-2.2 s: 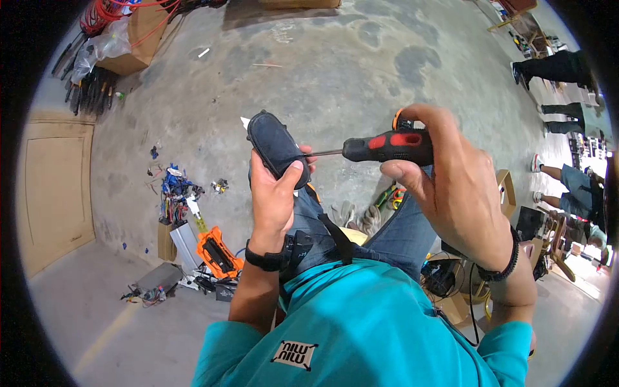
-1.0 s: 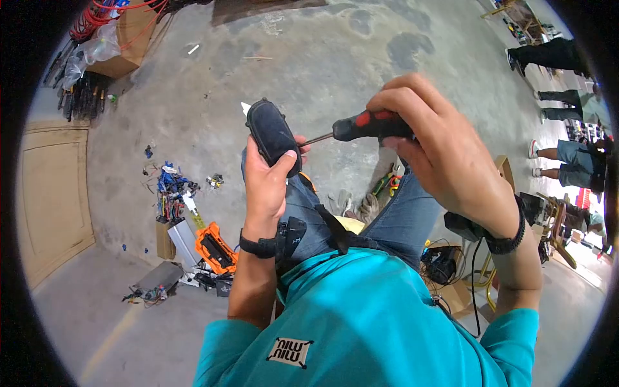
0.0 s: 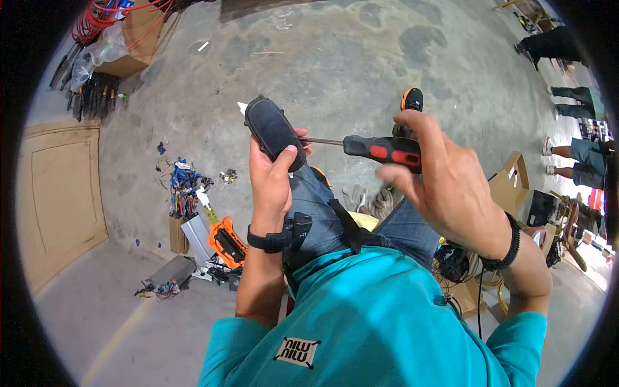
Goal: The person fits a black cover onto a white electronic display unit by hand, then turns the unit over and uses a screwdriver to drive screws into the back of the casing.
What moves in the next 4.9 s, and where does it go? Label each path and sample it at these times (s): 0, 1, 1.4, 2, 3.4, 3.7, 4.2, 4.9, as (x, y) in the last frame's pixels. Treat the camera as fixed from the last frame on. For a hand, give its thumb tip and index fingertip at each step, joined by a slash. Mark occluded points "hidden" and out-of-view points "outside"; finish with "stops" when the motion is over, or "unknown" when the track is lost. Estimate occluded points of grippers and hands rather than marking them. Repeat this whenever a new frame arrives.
black-covered oval display unit: (275, 134) (282, 128) (284, 126) (306, 133) (300, 109) (257, 97) (230, 119) (253, 125)
black and red screwdriver: (372, 148) (371, 139) (375, 143) (397, 118) (363, 122) (334, 84) (322, 100) (324, 106)
right hand: (399, 174)/(398, 142) (404, 163)/(399, 132) (401, 166)/(395, 137) (385, 122)/(387, 128) (354, 125)/(356, 129) (313, 98)/(316, 102) (291, 122)/(298, 125) (301, 122)/(311, 130)

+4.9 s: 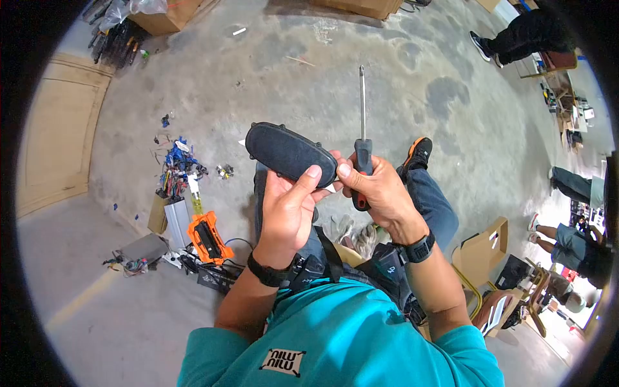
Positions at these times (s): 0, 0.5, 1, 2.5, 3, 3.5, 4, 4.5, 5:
black-covered oval display unit: (290, 155) (289, 158) (260, 149) (249, 149) (257, 145) (264, 144) (266, 144) (267, 147) (272, 147)
black and red screwdriver: (363, 158) (361, 160) (411, 184) (406, 193) (379, 217) (377, 193) (353, 186) (365, 178) (374, 191)
left hand: (314, 168)/(313, 146) (311, 169)/(314, 148) (289, 161)/(282, 137) (285, 168)/(269, 139) (293, 170)/(272, 140) (296, 164)/(279, 140) (296, 162)/(282, 139) (294, 164)/(286, 144) (300, 168)/(293, 149)
right hand: (337, 167)/(342, 175) (340, 172)/(341, 176) (422, 208)/(421, 169) (443, 222)/(435, 193) (432, 247)/(409, 215) (413, 214)/(421, 147) (375, 218)/(349, 158) (391, 209)/(401, 159) (418, 211)/(407, 169)

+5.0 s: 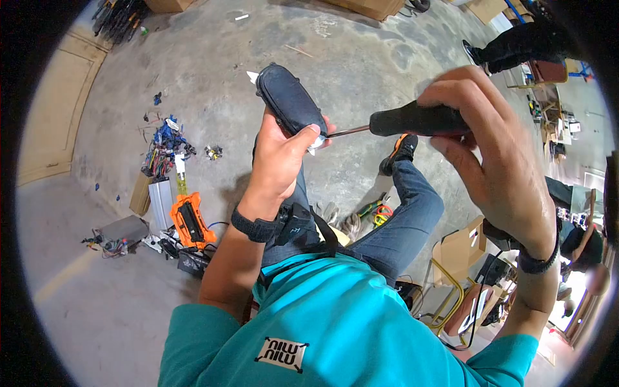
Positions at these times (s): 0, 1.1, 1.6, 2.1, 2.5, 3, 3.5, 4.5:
black-covered oval display unit: (291, 103) (295, 103) (294, 106) (295, 110) (293, 101) (212, 145) (172, 239) (178, 263)
black and red screwdriver: (404, 120) (408, 136) (408, 134) (400, 133) (401, 127) (409, 101) (389, 140) (301, 130)
left hand: (316, 124)/(310, 107) (320, 122)/(314, 105) (318, 126)/(311, 109) (318, 129)/(312, 111) (316, 127)/(309, 112) (221, 151)/(214, 143) (171, 238)/(173, 237) (183, 249)/(185, 248)
right hand: (437, 142)/(433, 98) (436, 160)/(440, 119) (442, 161)/(442, 121) (437, 152)/(428, 115) (424, 126)/(440, 117) (438, 95)/(429, 107) (407, 138)/(397, 146) (314, 129)/(312, 138)

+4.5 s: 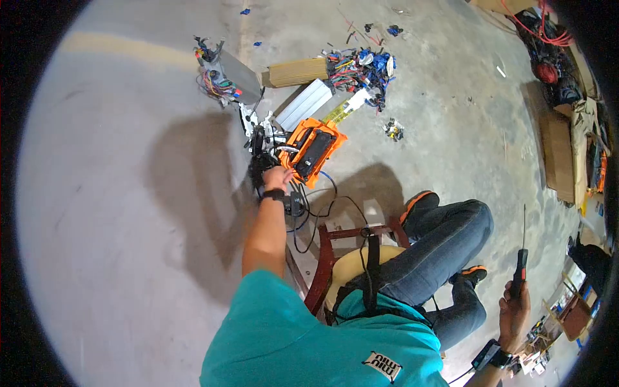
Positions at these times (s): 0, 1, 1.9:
black and red screwdriver: (520, 267) (520, 266) (399, 300)
left hand: (283, 166)/(283, 165) (491, 257)/(488, 244) (491, 267)/(506, 246)
right hand: (528, 282)/(517, 277) (505, 298)/(504, 277) (399, 294)/(397, 294)

